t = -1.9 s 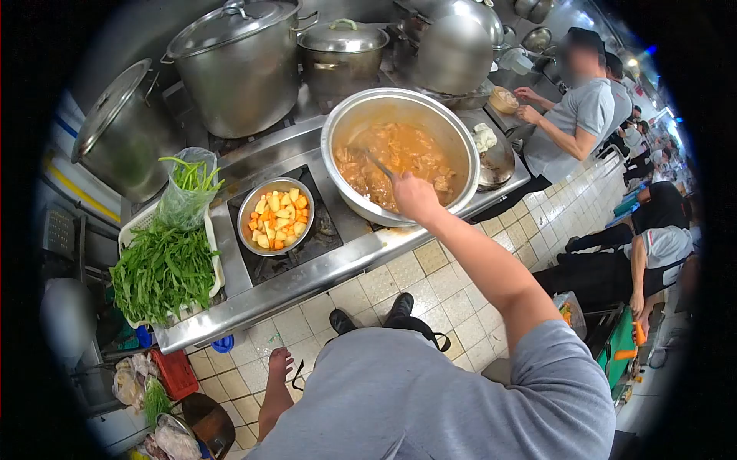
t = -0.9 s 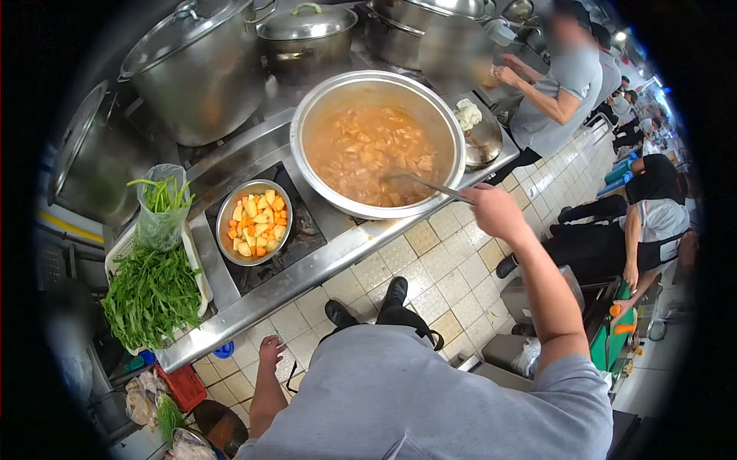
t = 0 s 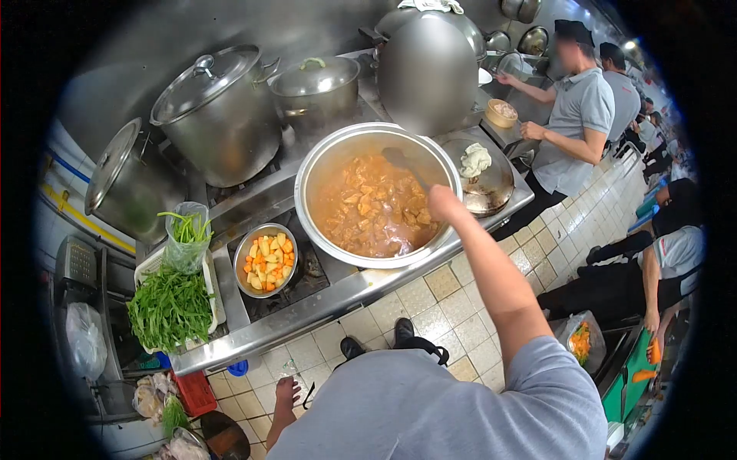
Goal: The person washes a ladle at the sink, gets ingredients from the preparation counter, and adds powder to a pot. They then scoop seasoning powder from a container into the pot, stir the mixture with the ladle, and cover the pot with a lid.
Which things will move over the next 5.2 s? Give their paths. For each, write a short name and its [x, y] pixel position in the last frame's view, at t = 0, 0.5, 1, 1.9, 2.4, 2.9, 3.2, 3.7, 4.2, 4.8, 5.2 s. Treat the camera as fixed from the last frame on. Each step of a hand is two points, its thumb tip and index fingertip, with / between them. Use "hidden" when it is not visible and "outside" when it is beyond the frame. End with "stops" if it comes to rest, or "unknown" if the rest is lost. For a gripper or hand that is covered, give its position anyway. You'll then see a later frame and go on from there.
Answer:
long metal ladle: [412, 171] [400, 190] [408, 179] [407, 188] [388, 199] [378, 215] [392, 206] [393, 235] [398, 255] [372, 259] [389, 248]
left hand: [292, 374]/[293, 374] [322, 378]/[321, 378] [301, 379]/[302, 378] [271, 366]/[272, 366] [276, 374]/[277, 374] [276, 371]/[277, 371] [274, 371]/[275, 372] [273, 365]/[275, 365] [268, 357]/[269, 357] [268, 360]/[269, 360] [269, 363]/[270, 363]
right hand: [429, 199]/[433, 194] [430, 217]/[430, 211] [427, 204]/[428, 197] [430, 216]/[428, 204] [402, 211]/[400, 207] [412, 240]/[411, 233] [433, 238]/[425, 221] [446, 270]/[425, 249] [445, 279]/[429, 264] [416, 280]/[416, 273] [445, 276]/[431, 257]

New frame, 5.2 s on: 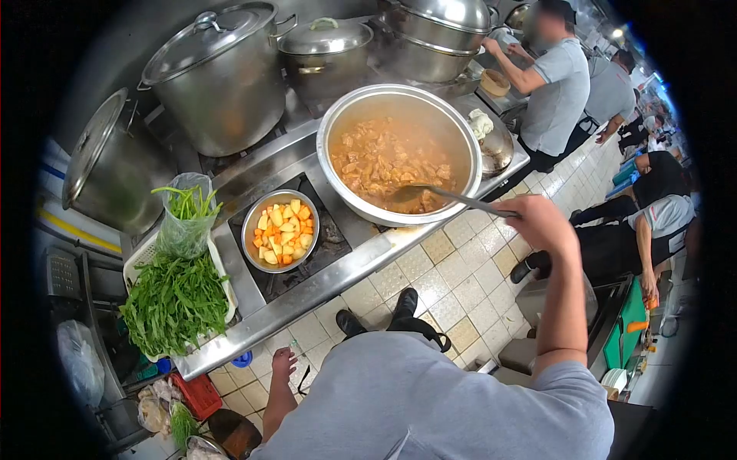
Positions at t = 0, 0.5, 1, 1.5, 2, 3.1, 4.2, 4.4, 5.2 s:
long metal ladle: [451, 197] [461, 180] [421, 189] [443, 202] [461, 183] [480, 178] [498, 154] [487, 167] [492, 155]
left hand: [288, 346]/[289, 346] [287, 338]/[288, 339] [285, 340]/[286, 340] [292, 345]/[292, 344] [305, 339]/[304, 337] [410, 345]/[405, 346] [410, 359]/[406, 359] [407, 355]/[403, 356] [398, 338]/[394, 338]
right hand: [508, 219]/[493, 202] [510, 207]/[499, 193] [479, 209]/[461, 196] [495, 222]/[485, 210] [501, 215]/[492, 199] [509, 222]/[503, 208] [539, 162]/[524, 156] [528, 170]/[508, 165] [518, 199]/[509, 184]

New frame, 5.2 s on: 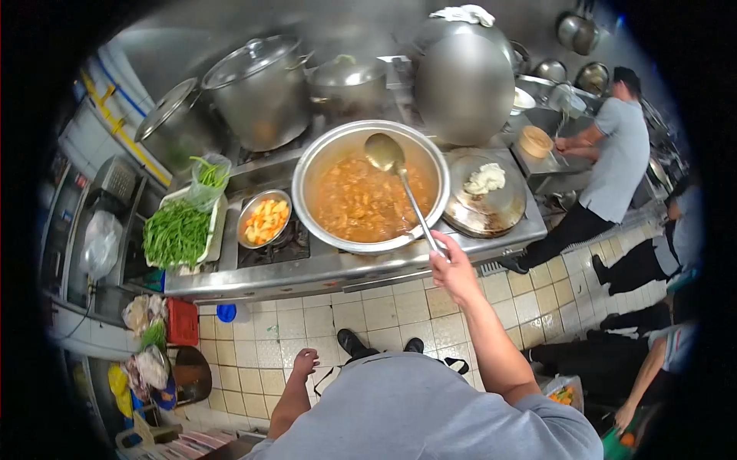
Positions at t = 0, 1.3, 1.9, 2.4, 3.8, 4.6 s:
long metal ladle: [410, 195] [420, 193] [521, 329] [502, 381] [510, 347] [497, 343]
stained metal lid with cloth on handle: [483, 192] [483, 192] [483, 192] [484, 192] [364, 191] [369, 183]
left hand: [316, 349]/[315, 348] [329, 351]/[327, 354] [556, 204]/[551, 203] [495, 178]/[491, 175] [376, 163]/[372, 149] [383, 156]/[378, 145]
right hand: [430, 252]/[431, 233] [443, 246]/[439, 229] [512, 360]/[515, 357] [490, 395]/[491, 395] [505, 363]/[507, 361] [493, 361]/[494, 359]

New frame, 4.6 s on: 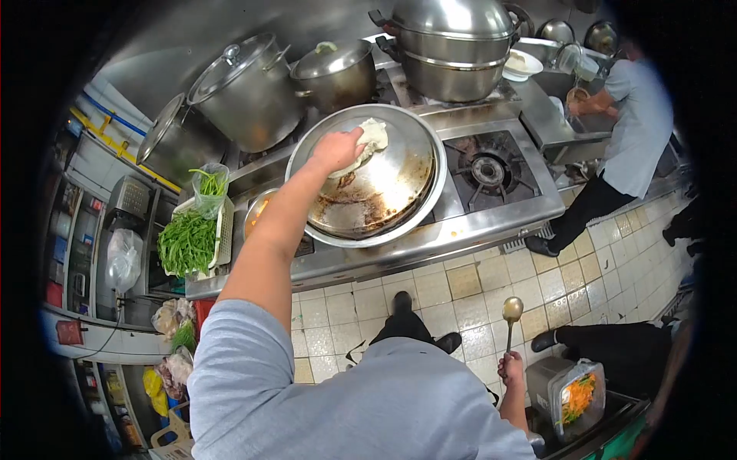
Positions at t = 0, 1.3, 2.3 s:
long metal ladle: [510, 331] [491, 378] [512, 379]
left hand: [362, 144]/[357, 132] [354, 243]/[359, 216] [340, 354]/[340, 352]
right hand: [505, 351]/[506, 349] [479, 394]/[483, 392] [501, 394]/[504, 393]

